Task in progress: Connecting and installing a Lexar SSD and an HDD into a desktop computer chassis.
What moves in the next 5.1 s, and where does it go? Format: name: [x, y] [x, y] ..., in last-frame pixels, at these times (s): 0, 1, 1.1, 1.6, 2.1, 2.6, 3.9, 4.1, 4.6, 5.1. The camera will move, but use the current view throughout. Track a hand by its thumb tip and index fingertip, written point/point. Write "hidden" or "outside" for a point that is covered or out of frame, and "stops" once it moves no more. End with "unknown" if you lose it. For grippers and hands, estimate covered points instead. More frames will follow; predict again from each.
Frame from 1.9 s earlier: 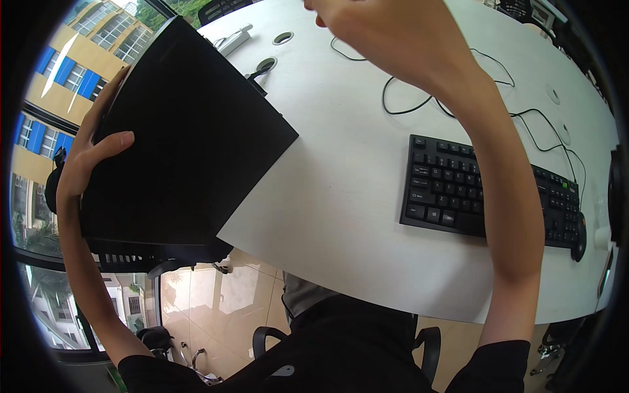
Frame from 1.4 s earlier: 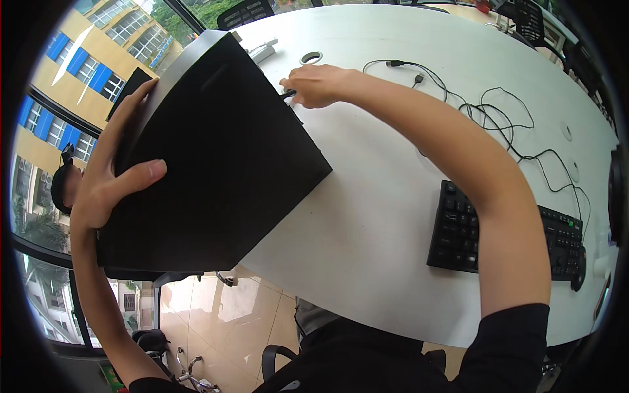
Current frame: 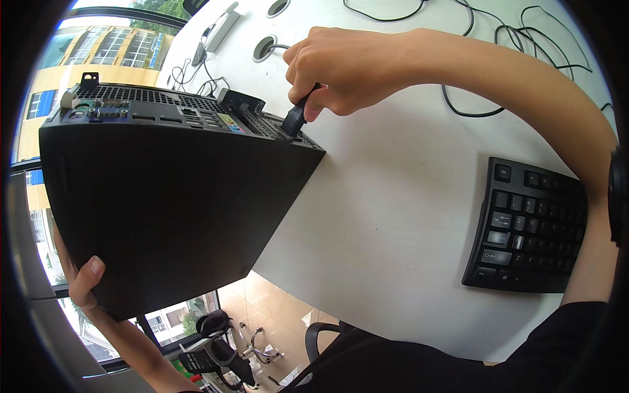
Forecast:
black power cable: [298, 113] [293, 123] [291, 122] [314, 80] stops
thin black mouse USB cable: [550, 29] [550, 29] [550, 29] outside outside [196, 57] [221, 107] [231, 107] [388, 4] [388, 4]
black keyboard USB cable: [452, 106] [452, 106] [452, 106] [452, 106] [452, 106] [452, 106] [452, 106] [452, 106] [452, 106] [447, 53]
left hand: [92, 259]/[70, 200] [99, 261]/[81, 160] [100, 262]/[78, 154] [108, 255]/[74, 147] [110, 258]/[74, 149] [104, 263]/[76, 153] [96, 268]/[70, 188] [98, 263]/[76, 184] [95, 264]/[80, 163] [100, 260]/[81, 152]
right hand: [318, 102]/[318, 109] [312, 118]/[319, 116] [315, 117]/[319, 119] outside outside [215, 53]/[223, 50] [240, 76]/[234, 88] [240, 81]/[234, 94] [236, 42]/[251, 42] outside

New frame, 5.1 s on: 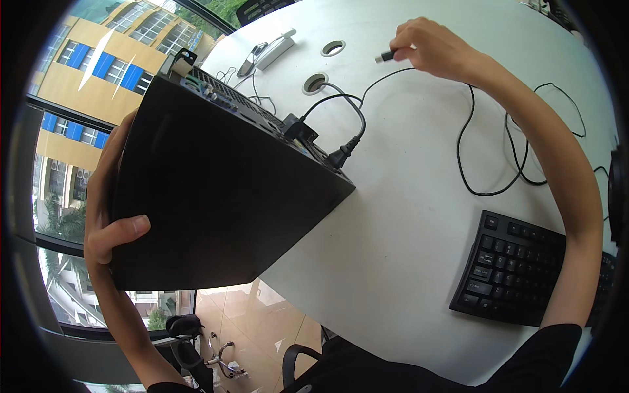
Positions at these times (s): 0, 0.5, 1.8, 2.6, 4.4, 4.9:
black desktop computer case: [221, 187] [221, 189] [210, 199] [250, 147] hidden hidden
black keyboard USB cable: [464, 123] [447, 160] [430, 123] stops
left hand: [139, 223]/[137, 119] [137, 225]/[129, 127] [123, 175]/[113, 118] [240, 229]/[224, 215] unknown
right hand: [405, 58]/[400, 55] [328, 104]/[316, 111] [403, 81]/[396, 60] [475, 313]/[479, 315] [472, 292]/[476, 302] [472, 293]/[476, 300]

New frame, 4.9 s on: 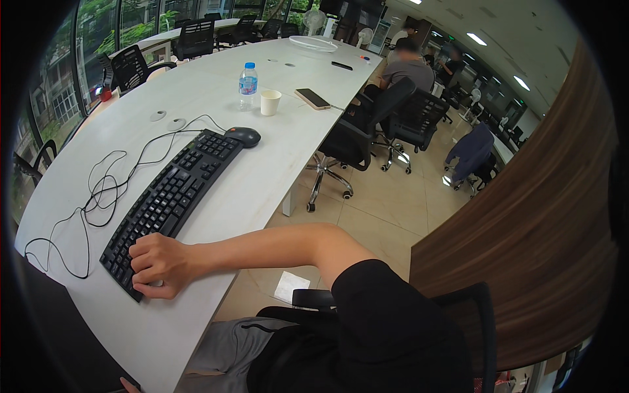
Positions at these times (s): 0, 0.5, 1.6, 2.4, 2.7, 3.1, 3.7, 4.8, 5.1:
right hand: [140, 283]/[149, 281] [141, 282]/[149, 279] [139, 282]/[154, 278] [141, 287]/[151, 283] [143, 286]/[150, 283] [147, 286]/[149, 287] [153, 272]/[148, 278] stops

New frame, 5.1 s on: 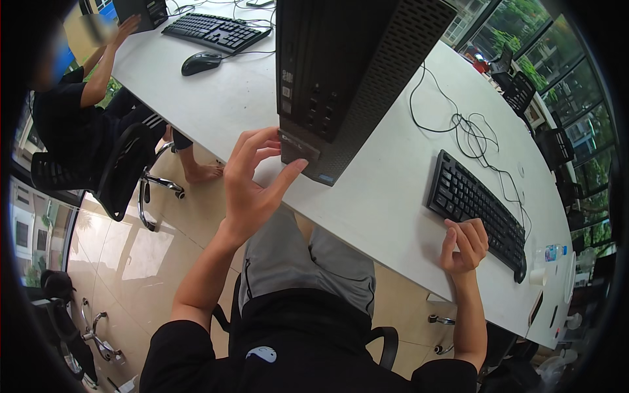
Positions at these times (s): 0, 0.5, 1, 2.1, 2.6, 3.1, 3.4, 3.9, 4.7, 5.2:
black desktop computer case: [349, 79] [334, 65] [346, 63] [336, 60] [331, 58] [335, 52] [332, 48] [337, 52] [347, 57] [351, 55]
black keyboard USB cable: [411, 103] [411, 103] [411, 103] [411, 103] [411, 103] [415, 95] [419, 94] [421, 91] [416, 92] [423, 101]
left hand: [297, 165]/[283, 126] [343, 191]/[275, 119] [339, 172]/[271, 122] [334, 176]/[270, 126] [330, 177]/[264, 127] [329, 176]/[264, 125] [327, 176]/[264, 126] [329, 176]/[263, 126] [337, 174]/[271, 123] [339, 174]/[275, 123]
right hand: [454, 224]/[449, 221] [439, 193]/[434, 190] [415, 68]/[405, 76] [388, 60]/[392, 69] [377, 61]/[386, 71] [394, 42]/[392, 49] [404, 39]/[399, 43] [407, 37]/[409, 39] [415, 42]/[415, 43] [432, 54]/[430, 59]

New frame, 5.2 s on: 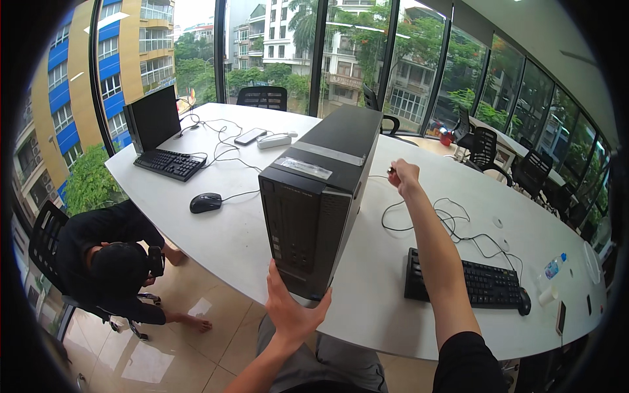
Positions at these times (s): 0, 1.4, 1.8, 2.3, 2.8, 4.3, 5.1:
black desktop computer case: [316, 196] [309, 205] [325, 209] [325, 210] [323, 206] [331, 213] [299, 208]
thin black mouse USB cable: [450, 203] [450, 203] [450, 203] [450, 203] [450, 203] [451, 211] [431, 201]
black keyboard USB cable: [383, 211] [385, 224] stops
right hand: [386, 162]/[385, 167] [353, 142]/[352, 146] [364, 137]/[359, 140] [367, 141]/[362, 146] [370, 144]/[364, 148] [382, 149]/[375, 151] [367, 147]/[363, 149]

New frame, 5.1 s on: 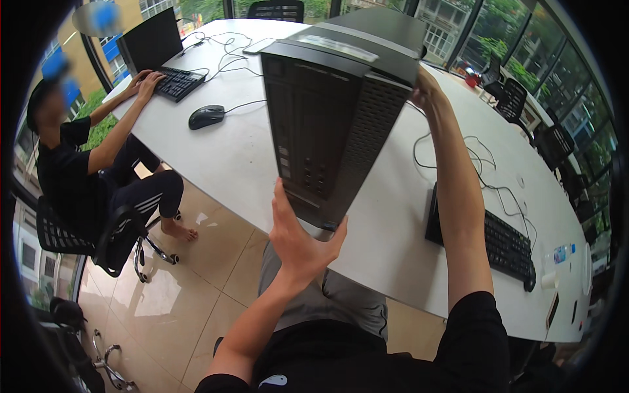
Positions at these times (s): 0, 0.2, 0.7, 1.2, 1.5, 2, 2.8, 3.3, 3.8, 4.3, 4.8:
black desktop computer case: [334, 113] [349, 109] [348, 108] [344, 120] [345, 123] [360, 112] [391, 109] [379, 115] [384, 98] [383, 109] [392, 115]
thin black mouse USB cable: [475, 142] [429, 81] [447, 100] [476, 167] stops
left hand: [348, 215]/[287, 175] [345, 218]/[285, 177] [340, 218]/[279, 176] [337, 215]/[280, 169] [263, 53]/[287, 50] [332, 52]/[347, 73] [310, 28]/[278, 42] [291, 53]/[258, 50] [297, 86]/[266, 74] [330, 68]/[251, 33] [350, 73]/[259, 11]
right hand: [413, 65]/[408, 67] [423, 76]/[422, 81] [401, 79]/[400, 89] [439, 91]/[431, 87] [380, 209]/[415, 132] [345, 167]/[405, 114] [491, 123]/[482, 107] [506, 117]/[503, 96] [489, 103]/[474, 91] [488, 100]/[502, 90] [483, 99]/[503, 77]

